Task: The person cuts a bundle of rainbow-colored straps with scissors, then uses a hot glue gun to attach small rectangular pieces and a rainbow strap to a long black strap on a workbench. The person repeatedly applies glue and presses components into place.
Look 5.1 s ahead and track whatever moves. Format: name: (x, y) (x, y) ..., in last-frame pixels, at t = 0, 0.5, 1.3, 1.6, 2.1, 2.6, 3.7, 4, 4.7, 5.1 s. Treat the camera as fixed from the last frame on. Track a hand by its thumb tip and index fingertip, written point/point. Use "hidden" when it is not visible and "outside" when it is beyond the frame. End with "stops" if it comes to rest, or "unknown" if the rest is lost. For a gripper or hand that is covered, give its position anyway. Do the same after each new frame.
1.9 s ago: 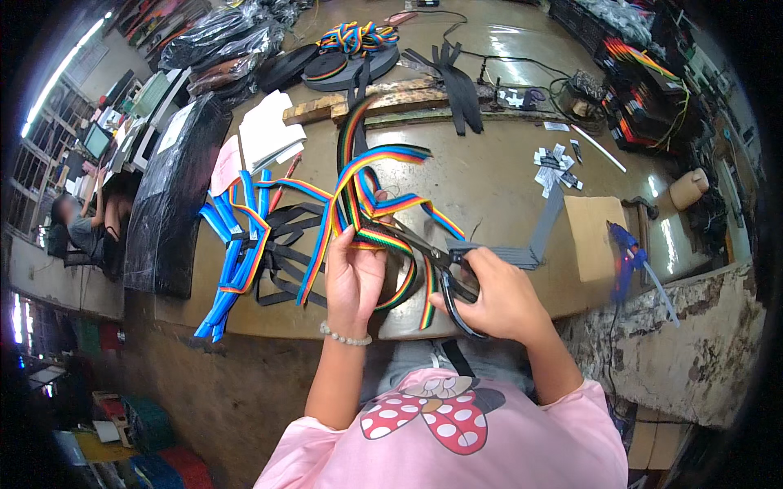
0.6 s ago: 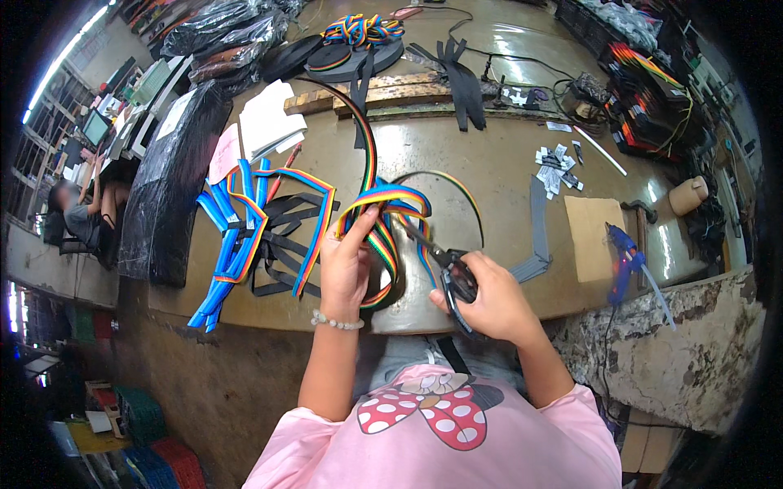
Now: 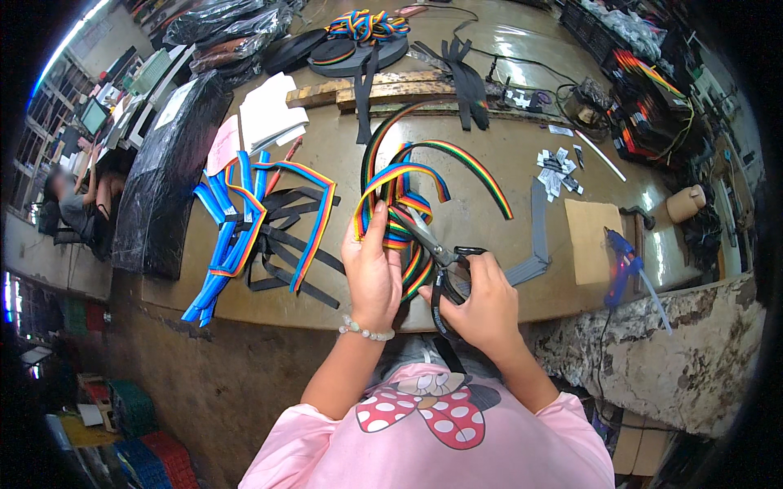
bundle of rainbow straps: (396, 218) (403, 218) (418, 220) (419, 219) (408, 218) (407, 220) (408, 222) (404, 221) (394, 185) (395, 223)
black scissors: (440, 257) (449, 251) (461, 236) (463, 236) (469, 237) (460, 243) (512, 221) stops
left hand: (376, 206)/(382, 193) (381, 200)/(390, 188) (405, 202)/(417, 195) (403, 205)/(419, 198) (383, 203)/(401, 191) (386, 206)/(412, 191) (375, 209)/(402, 200) (379, 211)/(409, 197) (289, 242)/(325, 236) (365, 218)/(407, 209)
right hand: (423, 293)/(465, 267) (439, 278)/(474, 257) (451, 260)/(483, 244) (454, 258)/(486, 249) (454, 263)/(493, 241) (447, 271)/(485, 259) (512, 242)/(532, 228) (412, 234)/(411, 204) (427, 195)/(421, 168) (408, 265)/(400, 206)

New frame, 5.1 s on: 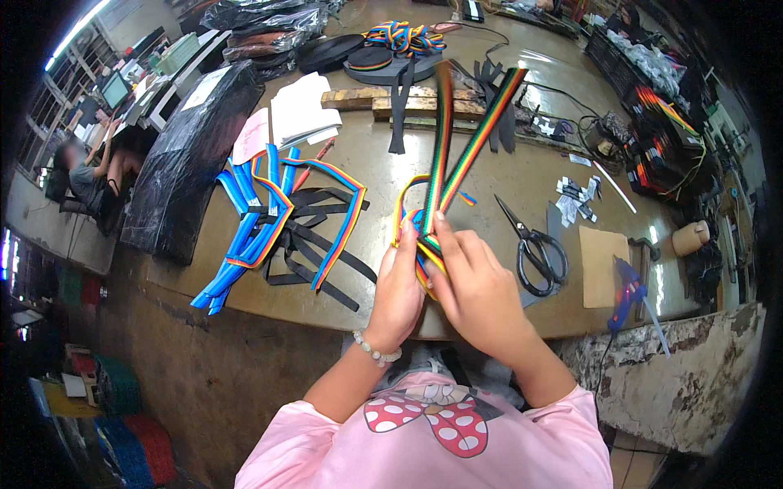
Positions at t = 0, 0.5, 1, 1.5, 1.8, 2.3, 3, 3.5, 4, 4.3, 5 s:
bundle of rainbow straps: (428, 232) (422, 232) (339, 179) (313, 166) (221, 115) (264, 202) (229, 211) (228, 209) (243, 213) stops
black scissors: (529, 242) (529, 242) (529, 242) (529, 242) (529, 242) (529, 242) (529, 242) (519, 237) (585, 274) stops
grey V-shaped strap: (551, 284) (551, 284) (551, 284) (551, 284) (551, 284) (551, 284) (551, 284) (551, 284) (551, 284) (574, 276) (463, 210)
left hand: (400, 224)/(438, 221) (442, 224)/(476, 220) (362, 197)/(340, 196) (343, 184)/(314, 186) (238, 106)/(221, 117) (299, 212)/(275, 212) (249, 213)/(232, 192) (232, 233)/(213, 202) (252, 242)/(238, 199) (520, 299)/(519, 274) (398, 224)/(392, 201)
right hand: (437, 274)/(438, 216) (461, 289)/(453, 247) (446, 286)/(448, 273) (445, 287)/(448, 274) (446, 288)/(448, 276) (448, 286)/(450, 274) (443, 289)/(444, 276) (523, 262)/(541, 248) (578, 288)/(589, 291) (575, 291)/(586, 301) (571, 295)/(584, 302)

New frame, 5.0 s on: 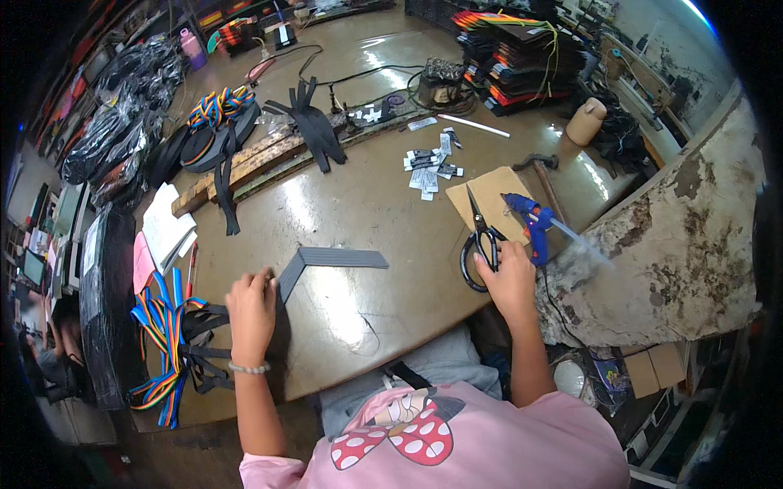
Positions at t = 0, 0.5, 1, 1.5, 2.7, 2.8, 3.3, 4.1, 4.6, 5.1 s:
black scissors: (481, 232) (481, 139) (492, 136) stops
grey V-shaped strap: (302, 257) (299, 262) (292, 253) (300, 244) (313, 233) (313, 214) (378, 114) stops
small white labels: hidden hidden hidden (436, 145) (442, 155) (437, 157) (395, 175) (422, 157) (470, 152) (463, 152)
left hand: (277, 289)/(263, 271) (293, 296)/(285, 273) (294, 294)/(287, 272) (295, 295)/(288, 277) (279, 291)/(271, 274) (283, 287)/(278, 270) (404, 202)/(401, 194) (424, 156)/(423, 151) (485, 153)/(473, 160) (471, 150)/(464, 159)
right hand: (477, 256)/(497, 255) (478, 146)/(489, 142) (455, 144)/(462, 142) (431, 149)/(434, 145) (444, 156)/(448, 157) (439, 159)/(442, 160) (406, 176)/(407, 176) (584, 85)/(589, 87) (585, 110)/(583, 102) (563, 89)/(567, 85)

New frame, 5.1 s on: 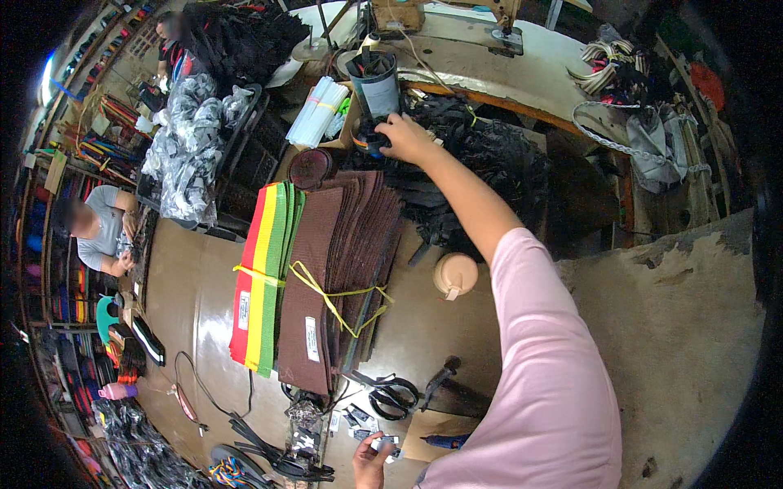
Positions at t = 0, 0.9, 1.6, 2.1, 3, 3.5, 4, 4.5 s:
small white labels: (384, 446) (385, 444) (382, 441) (388, 445) (391, 465) (403, 484) hidden hidden
bunch of small black rectangular tags: hidden hidden hidden hidden (402, 114) (334, 114) (338, 462) (366, 475)
left hand: (389, 447)/(386, 433) (394, 445)/(388, 430) (387, 441)/(383, 429) (392, 444)/(384, 429) (391, 463)/(388, 453) (407, 482)/(399, 473) outside/(485, 486) (444, 461)/(438, 460)
right hand: (381, 151)/(381, 137) (362, 162)/(358, 158) (379, 154)/(376, 153) (369, 175)/(364, 165) (388, 107)/(388, 103) (326, 102)/(311, 80) (344, 460)/(334, 458) (381, 470)/(360, 471)

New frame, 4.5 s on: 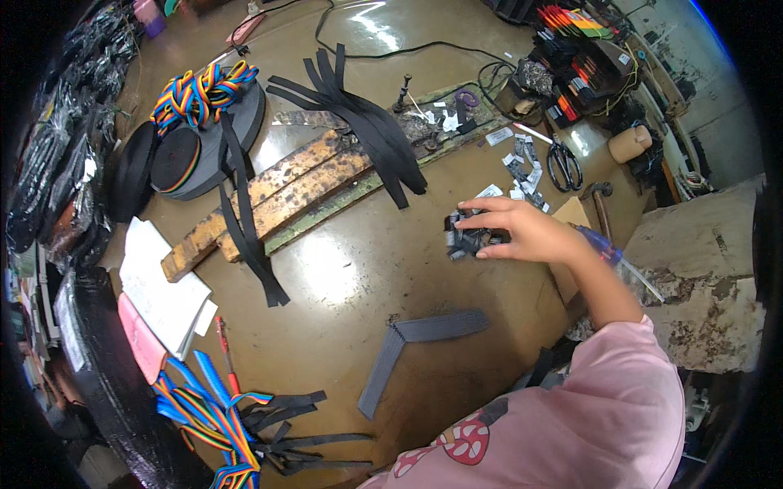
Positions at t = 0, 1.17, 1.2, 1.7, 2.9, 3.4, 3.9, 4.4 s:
grey V-shaped strap: (396, 331) (396, 331) (396, 331) (396, 331) (324, 243) (309, 244) stops
small white labels: hidden (406, 446) (408, 446) (407, 423) hidden (417, 446) (396, 437) (412, 467)
long black strap: (247, 251) (247, 251) (247, 251) (247, 251) (194, 249) (433, 437) (375, 378) (364, 369)
left hand: (393, 381)/(383, 375) (416, 443)/(395, 429) (420, 449)/(396, 433) (416, 424)/(405, 418) (196, 245)/(195, 245) (438, 429)/(427, 431) (423, 427)/(414, 421) (418, 436)/(422, 431)
right hand: (485, 248)/(462, 225) (479, 358)/(474, 346) (463, 386)/(456, 374) (460, 386)/(453, 366) (339, 268)/(341, 241) (408, 412)/(372, 401) (304, 285)/(301, 262) (600, 260)/(614, 254)

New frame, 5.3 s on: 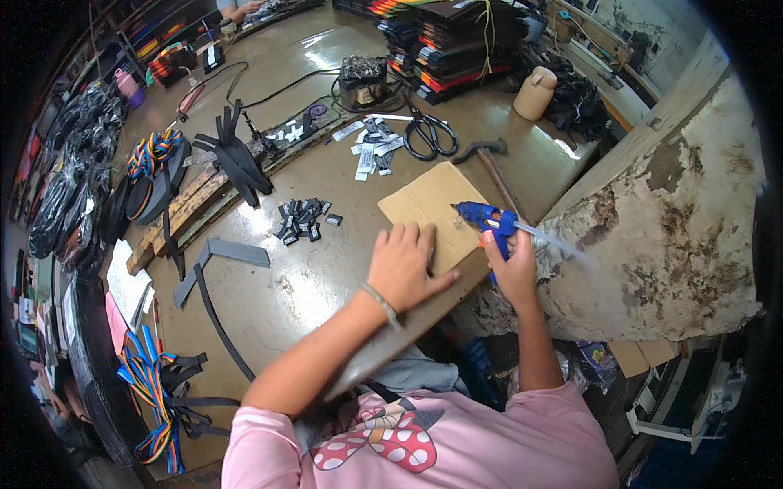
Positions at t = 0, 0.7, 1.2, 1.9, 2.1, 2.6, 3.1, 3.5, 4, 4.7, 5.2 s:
blue hot glue gun: (492, 221) (484, 222) (485, 222) (483, 226) (489, 217) (481, 214) (501, 185) (494, 200) (485, 199) (509, 177) (500, 181)
left hand: (455, 276)/(430, 225) (452, 272)/(428, 230) (453, 271)/(427, 231) (453, 273)/(427, 231) (454, 273)/(429, 231) (455, 275)/(431, 232) (447, 347)/(440, 313) (300, 402)/(285, 386) (335, 392)/(331, 381) (319, 411)/(316, 401) (309, 424)/(294, 413)
right hand: (486, 233)/(496, 218) (477, 233)/(495, 210) (476, 232)/(493, 215) (459, 235)/(469, 227) (465, 226)/(474, 219) (455, 229)/(466, 214) (476, 204)/(491, 198) (473, 223)/(490, 213) (464, 222)/(481, 213) (489, 194)/(506, 179) (479, 197)/(496, 201)

